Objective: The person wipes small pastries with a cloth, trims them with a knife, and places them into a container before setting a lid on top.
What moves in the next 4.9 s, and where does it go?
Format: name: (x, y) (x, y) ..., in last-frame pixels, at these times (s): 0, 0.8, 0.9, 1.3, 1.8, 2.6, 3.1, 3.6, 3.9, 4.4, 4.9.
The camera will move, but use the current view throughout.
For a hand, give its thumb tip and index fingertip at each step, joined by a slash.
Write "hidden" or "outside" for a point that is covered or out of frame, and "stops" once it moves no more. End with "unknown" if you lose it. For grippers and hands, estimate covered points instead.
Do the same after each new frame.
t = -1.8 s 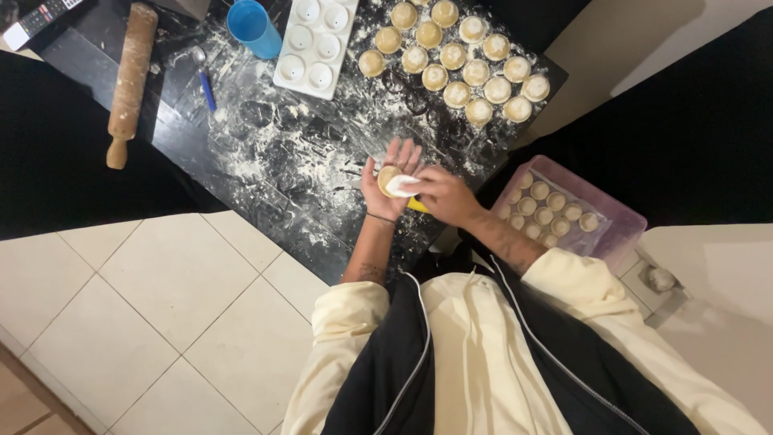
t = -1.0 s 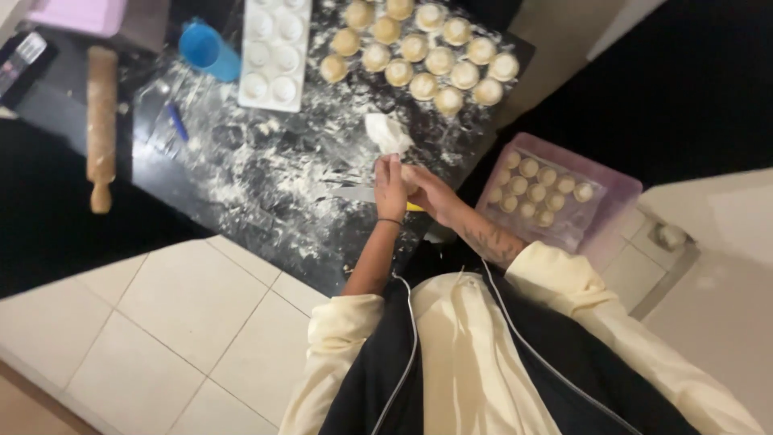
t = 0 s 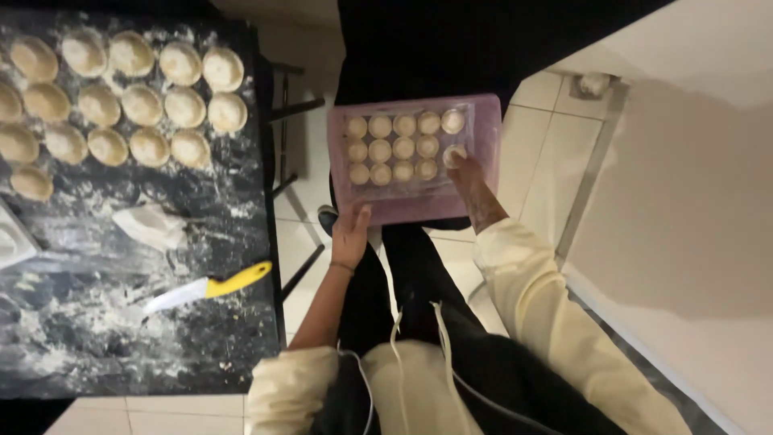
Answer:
small round pastry: (190, 149) (190, 149) (190, 149) (190, 149) (190, 149) (190, 149) (190, 149) (190, 149) (251, 168) (215, 274) (211, 290)
yellow-handled knife: (208, 288) (208, 288) (208, 288) (208, 288) (223, 282) (328, 210) (324, 216) (307, 218) (305, 207) (277, 281) (246, 281)
left hand: (368, 209)/(365, 208) (360, 211)/(356, 201) (358, 211)/(354, 203) (334, 223)/(331, 210) (229, 271)/(226, 256) (215, 278)/(215, 266) (218, 278)/(217, 265) (226, 273)/(226, 260) (227, 272)/(227, 259) (193, 276)/(216, 251) (203, 291)/(204, 278)
right hand: (453, 155)/(453, 153) (448, 147)/(456, 141) (448, 157)/(462, 144) (430, 182)/(431, 173) (251, 310)/(248, 302) (328, 223)/(322, 200) (325, 230)/(321, 205) (305, 225)/(300, 202) (306, 214)/(300, 196) (283, 285)/(265, 269) (265, 288)/(244, 278)

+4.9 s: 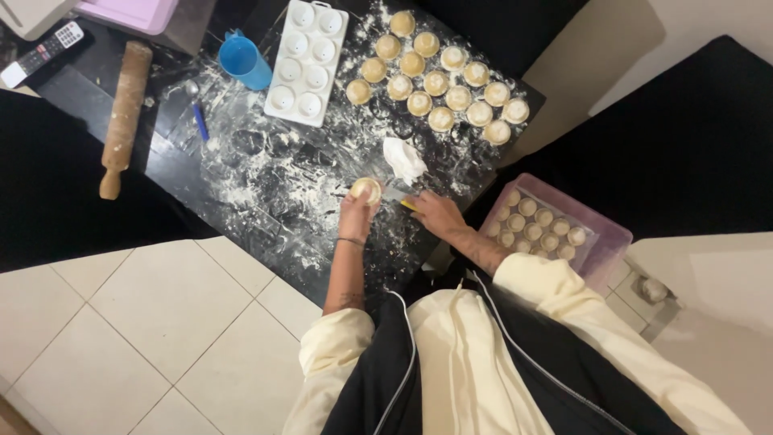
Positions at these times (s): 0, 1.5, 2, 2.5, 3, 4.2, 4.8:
small round pastry: (366, 191) (393, 186) stops
white cloth: (403, 160) (397, 176) (413, 180) (422, 172) (418, 181) (414, 220) (423, 192)
left hand: (368, 186)/(372, 179) (366, 175)/(396, 172) (372, 175)/(400, 174) (371, 175)/(393, 172) (385, 176)/(401, 173) (381, 172)/(393, 164) (373, 175)/(395, 169)
right hand: (414, 214)/(405, 197) (414, 171)/(403, 169) (427, 191)/(413, 184) (437, 184)/(424, 173) (422, 178)/(420, 175) (416, 217)/(417, 215) (426, 193)/(426, 193)

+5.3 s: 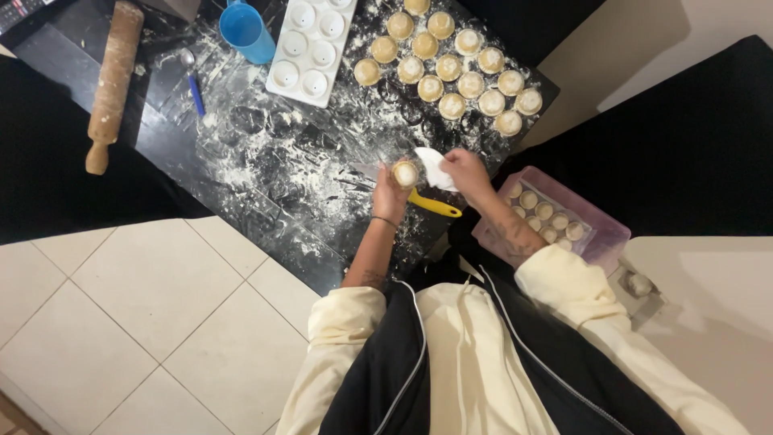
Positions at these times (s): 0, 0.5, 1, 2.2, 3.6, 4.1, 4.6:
small round pastry: (405, 173) (403, 175) (390, 184) (392, 188) (546, 232) (547, 244) (548, 237)
white cloth: (435, 169) (426, 177) (437, 184) (421, 181) (420, 137) stops
left hand: (380, 164)/(405, 159) (378, 165)/(403, 159) (369, 161)/(394, 151) (371, 160)/(406, 147) (512, 213)/(511, 204) (501, 212)/(498, 206) (503, 207)/(501, 203)
right hand: (439, 166)/(438, 169) (435, 172)/(434, 172) (445, 178)/(445, 177) (424, 177)/(429, 171) (543, 235)/(544, 226) (543, 240)/(543, 240) (542, 235)/(545, 233)

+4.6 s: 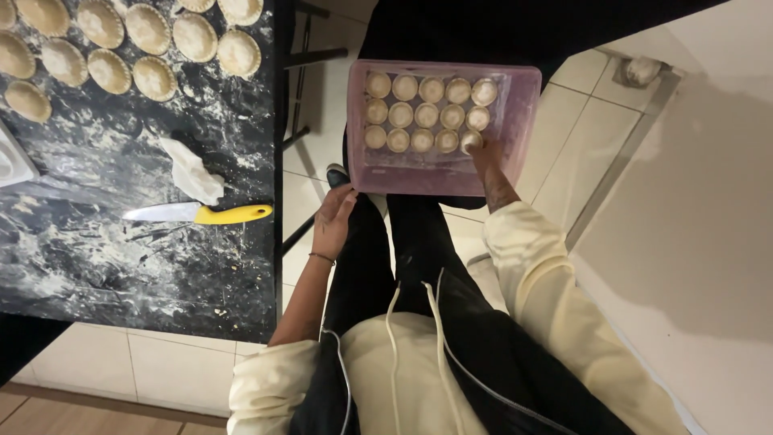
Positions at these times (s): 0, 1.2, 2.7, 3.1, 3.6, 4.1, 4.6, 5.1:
small round pastry: (471, 143) (390, 186) stops
gray rectangular lid: hidden hidden outside outside outside outside outside (115, 381)
left hand: (349, 197)/(352, 185) (271, 334)/(299, 299) outside/(3, 381) outside outside outside outside (49, 393)/(48, 370)
right hand: (464, 143)/(469, 137) (244, 387)/(230, 365) outside outside outside outside (31, 425)/(30, 391) (270, 393)/(283, 372)

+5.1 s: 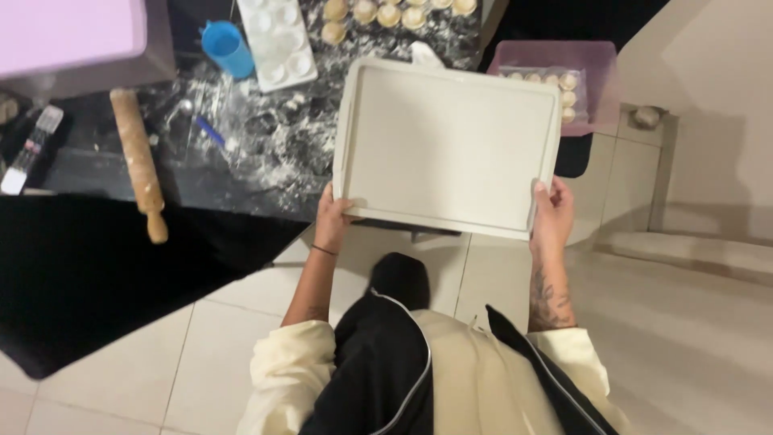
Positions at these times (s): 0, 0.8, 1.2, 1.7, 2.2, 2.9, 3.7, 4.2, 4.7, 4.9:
gray rectangular lid: (448, 147) (605, 70) (638, 51) (603, 91) (602, 90) (594, 97) (569, 70) stops
left hand: (347, 199)/(348, 183) (521, 96)/(499, 87) (568, 69)/(550, 70) (535, 116)/(523, 112) (535, 116)/(521, 113) (524, 113)/(512, 119) (538, 84)/(529, 78) (439, 193)/(430, 184) (389, 240)/(384, 232) (362, 228)/(357, 220)
right hand: (539, 184)/(544, 175) (680, 108)/(688, 109) (698, 87)/(698, 97) (668, 101)/(670, 108) (668, 97)/(672, 104) (660, 98)/(663, 107) (591, 67)/(603, 44) (474, 160)/(471, 142) (404, 201)/(398, 187) (384, 181)/(381, 171)

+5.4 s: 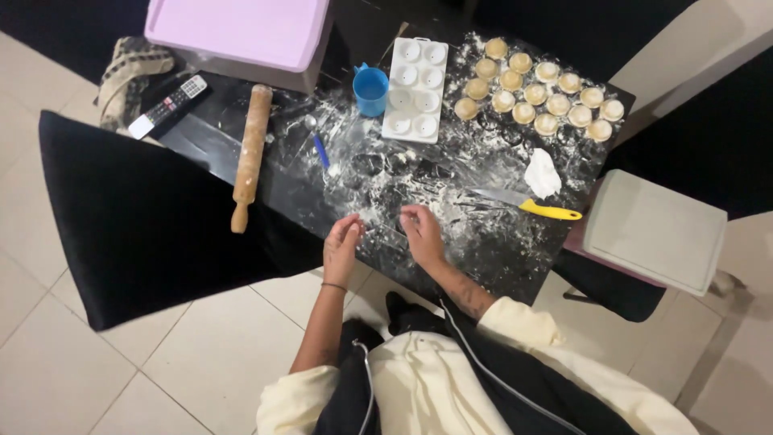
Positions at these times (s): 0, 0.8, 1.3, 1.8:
left hand: (354, 225)/(357, 216) (381, 149)/(381, 152) (386, 148)/(393, 148) (387, 152)/(395, 150)
right hand: (403, 216)/(402, 209) (382, 155)/(385, 154) (389, 156)/(391, 151) (394, 159)/(393, 153)

